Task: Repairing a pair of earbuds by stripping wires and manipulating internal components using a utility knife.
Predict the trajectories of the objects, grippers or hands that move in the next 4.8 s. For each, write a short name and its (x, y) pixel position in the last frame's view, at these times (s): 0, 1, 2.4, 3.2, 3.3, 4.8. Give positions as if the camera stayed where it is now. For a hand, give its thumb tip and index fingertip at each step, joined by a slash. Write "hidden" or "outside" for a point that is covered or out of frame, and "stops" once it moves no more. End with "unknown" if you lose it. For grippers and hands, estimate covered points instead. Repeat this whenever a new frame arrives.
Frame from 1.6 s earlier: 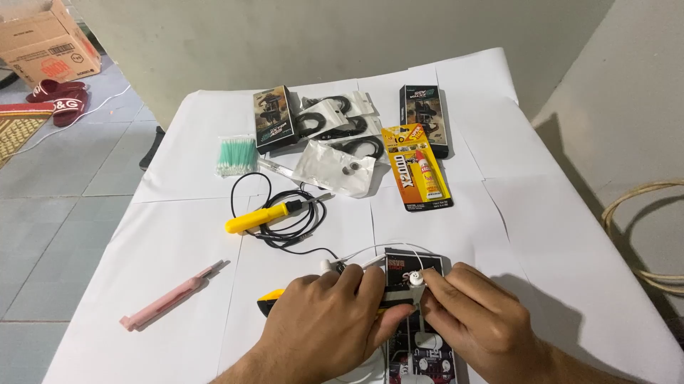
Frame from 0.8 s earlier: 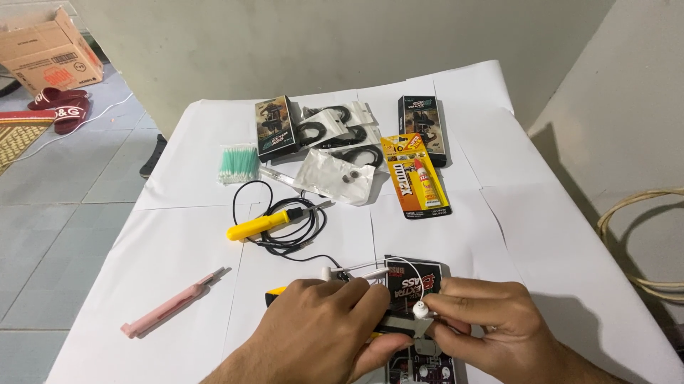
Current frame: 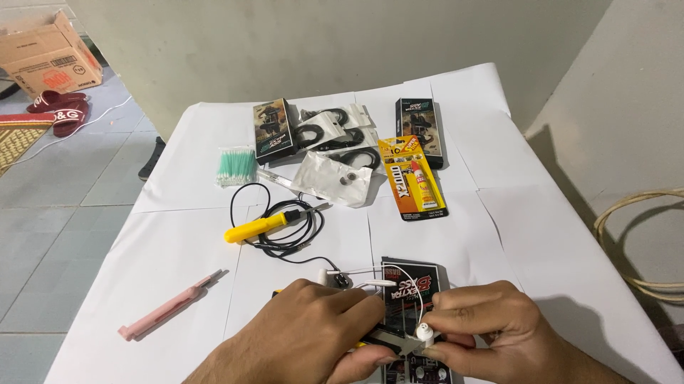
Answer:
yellow and black utility knife: (358, 332) (347, 326) (335, 319) (331, 316) (331, 317) (356, 342)
white wired earbuds: (423, 332) (422, 334) (411, 316) (408, 303) (409, 301) (420, 340)
left hand: (392, 350)/(366, 338) (395, 354)/(361, 336) (399, 341)/(359, 323) (401, 328)/(357, 310) (402, 326)/(358, 309) (402, 366)/(369, 345)
right hand: (435, 359)/(414, 327) (433, 356)/(411, 344) (426, 338)/(412, 314) (422, 325)/(413, 297) (421, 322)/(415, 297) (432, 365)/(409, 341)

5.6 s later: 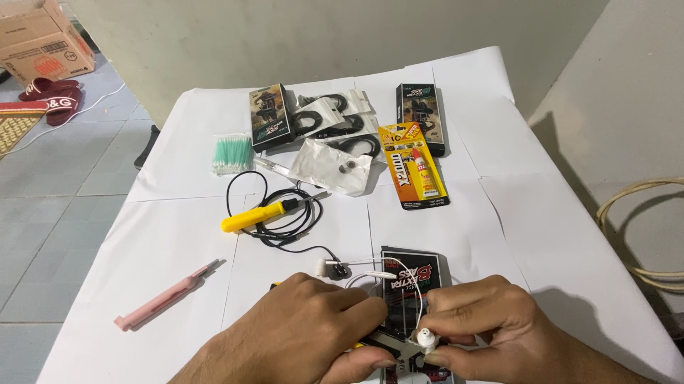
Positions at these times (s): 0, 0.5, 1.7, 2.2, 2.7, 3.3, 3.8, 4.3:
yellow and black utility knife: (359, 335) (361, 338) (349, 319) (339, 312) (337, 310) (365, 340) (372, 356) (373, 356)
white wired earbuds: (425, 337) (424, 343) (420, 323) (417, 310) (412, 300) (427, 339) (437, 361) (435, 359)
left hand: (393, 351)/(365, 337) (389, 356)/(361, 339) (404, 351)/(367, 324) (408, 335)/(367, 313) (410, 325)/(360, 309) (410, 372)/(375, 328) (404, 370)/(379, 343) (398, 369)/(375, 342)
right hand: (435, 363)/(412, 343) (429, 368)/(408, 354) (438, 343)/(415, 321) (431, 329)/(418, 307) (428, 323)/(417, 294) (449, 357)/(415, 346) (438, 380)/(421, 367) (436, 381)/(417, 373)

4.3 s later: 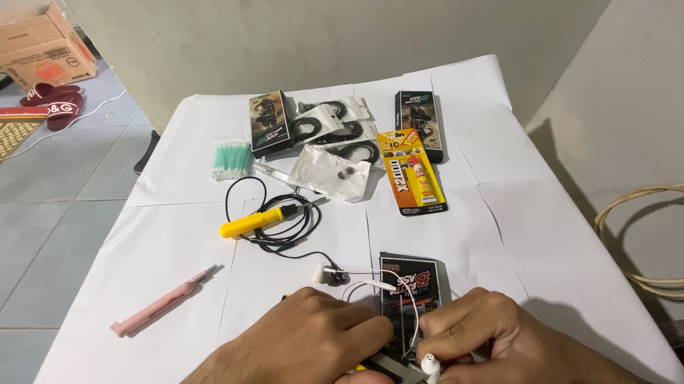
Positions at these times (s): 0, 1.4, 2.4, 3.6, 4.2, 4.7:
yellow and black utility knife: (369, 362) (339, 324) (369, 365) (350, 334) (346, 310) (372, 307)
white wired earbuds: (430, 364) (412, 322) (426, 367) (419, 339) (421, 281) (398, 273)
left hand: (393, 374)/(371, 348) (404, 355)/(362, 324) (384, 353)/(374, 346) (388, 356)/(371, 326) (384, 309)/(387, 277) (390, 304)/(391, 263)
right hand: outside/(412, 379) (428, 338)/(413, 316) outside/(414, 372) (423, 361)/(405, 350) (421, 297)/(402, 242) (350, 339)/(379, 300)

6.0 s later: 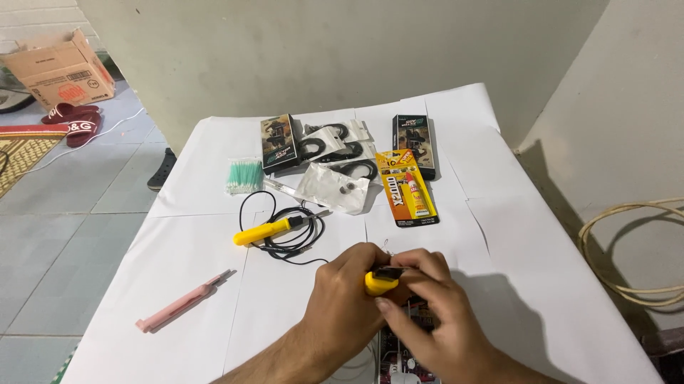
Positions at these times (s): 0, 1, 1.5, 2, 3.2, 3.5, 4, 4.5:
yellow and black utility knife: (382, 281) (459, 276) (460, 267) (467, 276) (450, 292) (440, 294) (437, 297) (433, 299)
white wired earbuds: (387, 254) (403, 290) (403, 273) (409, 285) (394, 272) stops
left hand: (393, 289)/(384, 269) (401, 305)/(403, 271) (394, 287)/(408, 264) (401, 299)/(394, 285) (392, 293)/(382, 284) (394, 294)/(384, 284) (393, 292)/(382, 282) (388, 289)/(380, 285)
right hand: (383, 310)/(378, 294) (425, 310)/(414, 273) (420, 292)/(415, 264) (427, 292)/(418, 284) (432, 303)/(427, 288) (419, 306)/(414, 299) (417, 309)/(415, 303) (412, 307)/(410, 297)

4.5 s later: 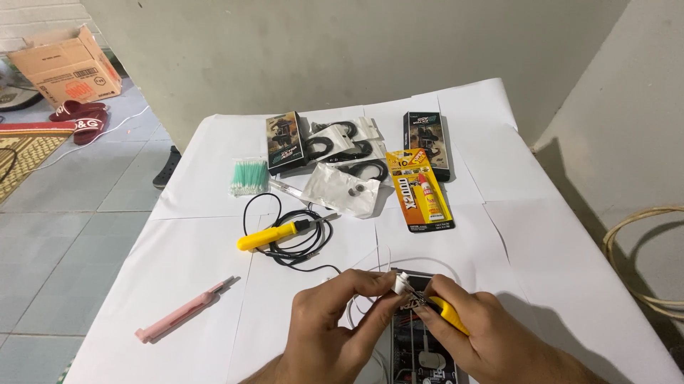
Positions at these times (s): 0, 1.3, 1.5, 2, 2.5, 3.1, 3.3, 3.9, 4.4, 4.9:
left hand: (398, 305)/(389, 301) (401, 293)/(395, 278) (402, 298)/(395, 286) (401, 299)/(391, 299) (399, 298)/(395, 292) (401, 296)/(392, 291) (401, 295)/(394, 289) (401, 301)/(389, 297) (397, 295)/(397, 287) (413, 303)/(402, 279)
right hand: (423, 320)/(421, 309) (421, 308)/(412, 302) (421, 314)/(409, 305) (422, 314)/(410, 302) (422, 314)/(402, 306) (422, 317)/(403, 305) (421, 317)/(404, 308) (421, 319)/(411, 325) (420, 313)/(419, 329) (426, 312)/(407, 309)

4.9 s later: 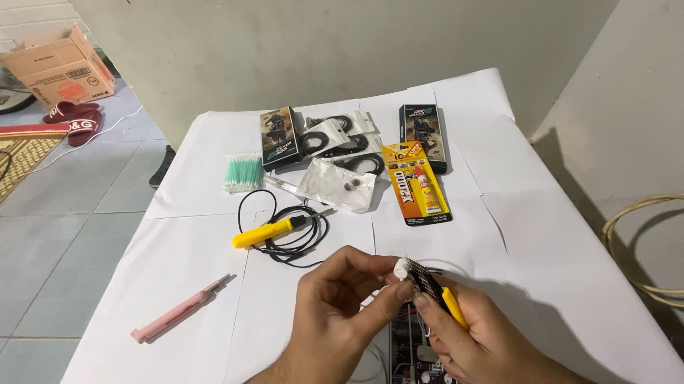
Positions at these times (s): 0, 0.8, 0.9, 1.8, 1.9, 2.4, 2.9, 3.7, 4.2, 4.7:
left hand: (408, 296)/(397, 273) (402, 290)/(396, 273) (402, 293)/(399, 278) (398, 282)/(400, 267) (398, 284)/(398, 267) (394, 288)/(396, 282) (386, 287)/(391, 274) (386, 283)/(387, 271) (383, 280)/(378, 276) (385, 286)/(379, 287)
right hand: (423, 306)/(404, 303) (423, 307)/(404, 301) (423, 307)/(400, 290) (424, 304)/(401, 288) (422, 306)/(401, 289) (419, 306)/(404, 300) (415, 308)/(422, 323) (412, 306)/(422, 325) stops

